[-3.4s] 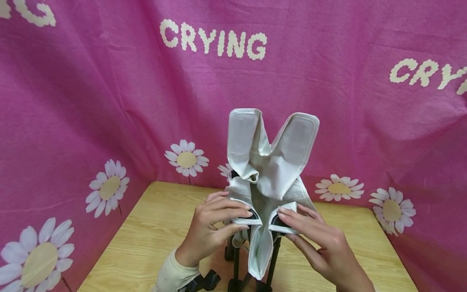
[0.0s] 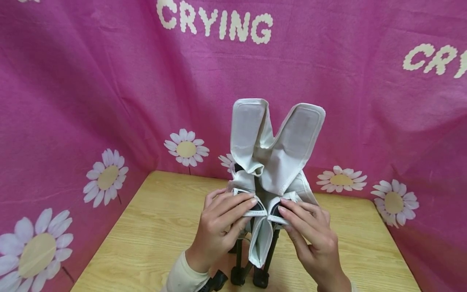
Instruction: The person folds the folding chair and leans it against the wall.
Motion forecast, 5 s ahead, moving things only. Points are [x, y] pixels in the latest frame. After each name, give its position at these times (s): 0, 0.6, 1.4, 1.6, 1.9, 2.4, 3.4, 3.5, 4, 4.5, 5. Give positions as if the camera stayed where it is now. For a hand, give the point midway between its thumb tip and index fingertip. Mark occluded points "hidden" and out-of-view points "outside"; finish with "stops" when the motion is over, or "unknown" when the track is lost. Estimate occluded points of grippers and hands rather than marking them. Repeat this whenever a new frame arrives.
left hand: [257, 206] [250, 209] [237, 210] [235, 210] [232, 211] [228, 211] [226, 223] [226, 225] [228, 231] [232, 240] [234, 249]
right hand: [283, 216] [285, 220] [288, 225] [291, 225] [300, 227] [307, 235] [294, 243] [292, 244] [288, 248] [284, 253] [280, 257]

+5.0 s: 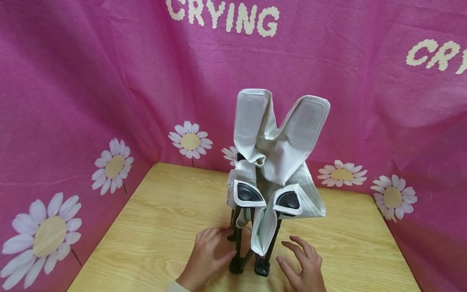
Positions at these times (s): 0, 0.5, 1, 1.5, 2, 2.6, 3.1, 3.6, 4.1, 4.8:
left hand: [237, 238] [238, 245] [240, 252] [240, 257] [240, 258] [240, 259] [241, 258] [240, 258] [241, 256] [241, 253]
right hand: [281, 246] [278, 250] [275, 253] [270, 256] [267, 258] [265, 259] [265, 260] [265, 260] [265, 257] [266, 255]

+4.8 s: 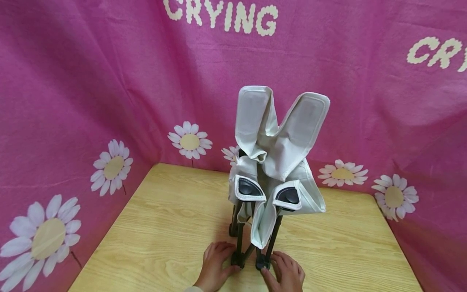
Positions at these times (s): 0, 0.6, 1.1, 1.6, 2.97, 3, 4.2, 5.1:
white folding chair with black legs: [272, 178] [272, 172] [271, 171] [271, 169] [268, 163] [268, 163] [267, 162] [268, 159]
left hand: [241, 253] [242, 247] [243, 245] [243, 242] [242, 235] [242, 235] [242, 234] [242, 231]
right hand: [266, 255] [267, 252] [267, 249] [267, 246] [266, 240] [266, 240] [266, 238] [266, 235]

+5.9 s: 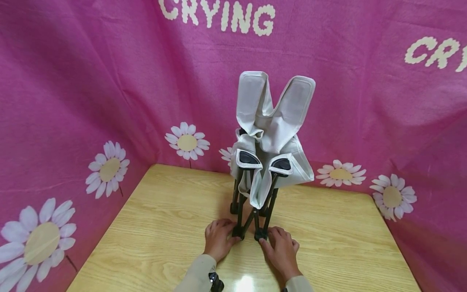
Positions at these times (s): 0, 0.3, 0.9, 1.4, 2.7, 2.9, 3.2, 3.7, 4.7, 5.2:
white folding chair with black legs: [266, 156] [267, 154] [266, 154] [266, 152] [268, 148] [268, 148] [268, 146] [268, 145] stops
left hand: [241, 227] [241, 225] [242, 223] [242, 221] [243, 216] [244, 215] [244, 214] [244, 212] stops
right hand: [265, 230] [265, 228] [265, 226] [266, 224] [266, 219] [266, 218] [266, 217] [267, 215] stops

